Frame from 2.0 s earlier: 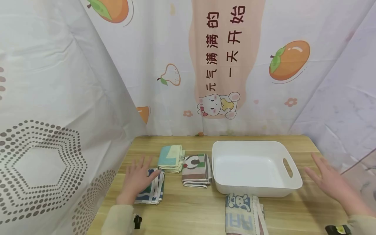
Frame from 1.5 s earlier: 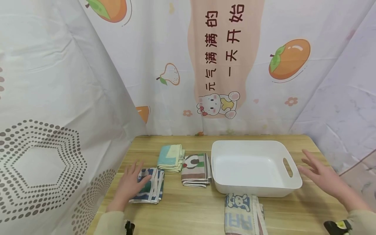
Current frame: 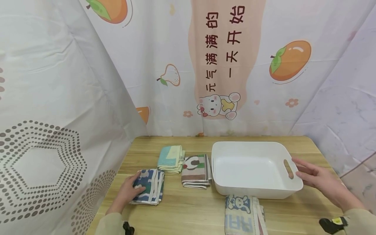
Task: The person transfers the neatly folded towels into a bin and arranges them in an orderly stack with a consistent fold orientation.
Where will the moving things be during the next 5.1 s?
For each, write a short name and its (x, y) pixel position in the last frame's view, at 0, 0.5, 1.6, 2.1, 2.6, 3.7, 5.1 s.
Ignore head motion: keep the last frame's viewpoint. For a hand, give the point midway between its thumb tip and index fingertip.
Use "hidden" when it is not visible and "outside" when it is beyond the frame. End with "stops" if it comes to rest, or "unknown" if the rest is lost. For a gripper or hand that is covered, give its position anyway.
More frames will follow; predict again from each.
blue and green patterned folded towel: (148, 187) (148, 186) (150, 186) (151, 185) (155, 181) (166, 166) (188, 157)
left hand: (139, 182) (140, 182) (139, 177) (141, 177) (145, 172) (155, 159) (178, 148)

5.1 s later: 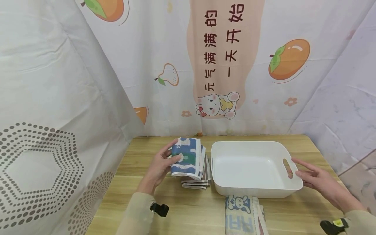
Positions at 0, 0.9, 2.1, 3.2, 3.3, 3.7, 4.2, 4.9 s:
blue and green patterned folded towel: (188, 158) (197, 155) (219, 154) (225, 157) (226, 157) (230, 159) stops
left hand: (177, 149) (187, 145) (208, 144) (216, 146) (217, 147) (222, 149) (220, 147) (217, 147)
right hand: (297, 167) (296, 155) (245, 151) (239, 151) (238, 151) (234, 156) (240, 154) (243, 154)

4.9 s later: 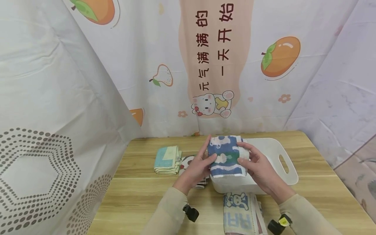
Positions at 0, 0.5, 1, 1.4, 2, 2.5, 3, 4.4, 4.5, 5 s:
blue and green patterned folded towel: (227, 156) (226, 156) (230, 157) (233, 155) (236, 153) (240, 156) (242, 158) (244, 165) (244, 166) (245, 168)
left hand: (212, 145) (216, 147) (221, 149) (224, 149) (230, 148) (233, 150) (235, 154) (238, 161) (238, 162) (239, 165)
right hand: (238, 152) (239, 153) (242, 152) (243, 150) (246, 147) (249, 148) (250, 150) (252, 158) stops

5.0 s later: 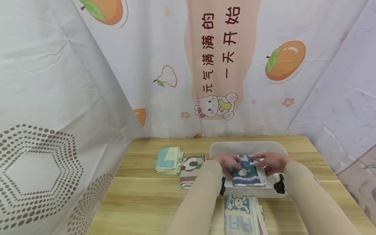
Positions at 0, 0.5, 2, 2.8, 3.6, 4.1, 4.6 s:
left hand: (242, 167) (241, 168) (237, 165) (238, 161) (231, 170) (229, 179) (229, 191)
right hand: (254, 164) (254, 165) (257, 168) (262, 164) (264, 164) (266, 170) (267, 180)

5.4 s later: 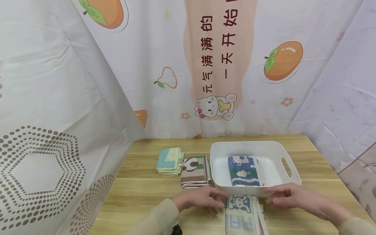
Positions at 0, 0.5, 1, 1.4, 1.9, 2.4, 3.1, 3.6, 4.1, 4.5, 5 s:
cream folded towel with blue cartoon and letters: (244, 215) (244, 215) (244, 215) (244, 215) (244, 218) (244, 218) (244, 218) (243, 217) (243, 214) (242, 210) (239, 204)
left hand: (225, 205) (224, 205) (228, 207) (229, 209) (230, 213) (231, 212) (227, 211) (226, 209) (228, 200) (227, 192) (227, 186)
right hand: (271, 199) (270, 210) (267, 213) (263, 212) (259, 214) (257, 216) (256, 217) (257, 213) (256, 209) (255, 203) (251, 194)

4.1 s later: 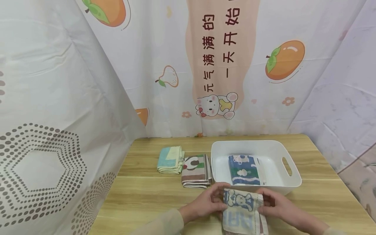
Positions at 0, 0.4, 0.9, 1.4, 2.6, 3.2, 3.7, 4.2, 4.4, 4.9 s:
cream folded towel with blue cartoon and letters: (243, 212) (242, 209) (240, 202) (237, 192) (236, 176) (237, 170) (237, 168) (238, 165) (239, 163) (241, 160)
left hand: (228, 199) (228, 191) (228, 184) (225, 176) (219, 159) (222, 160) (223, 160) (224, 156) (225, 155) (228, 151)
right hand: (257, 207) (255, 202) (252, 193) (251, 182) (251, 165) (256, 162) (254, 161) (252, 159) (253, 157) (255, 153)

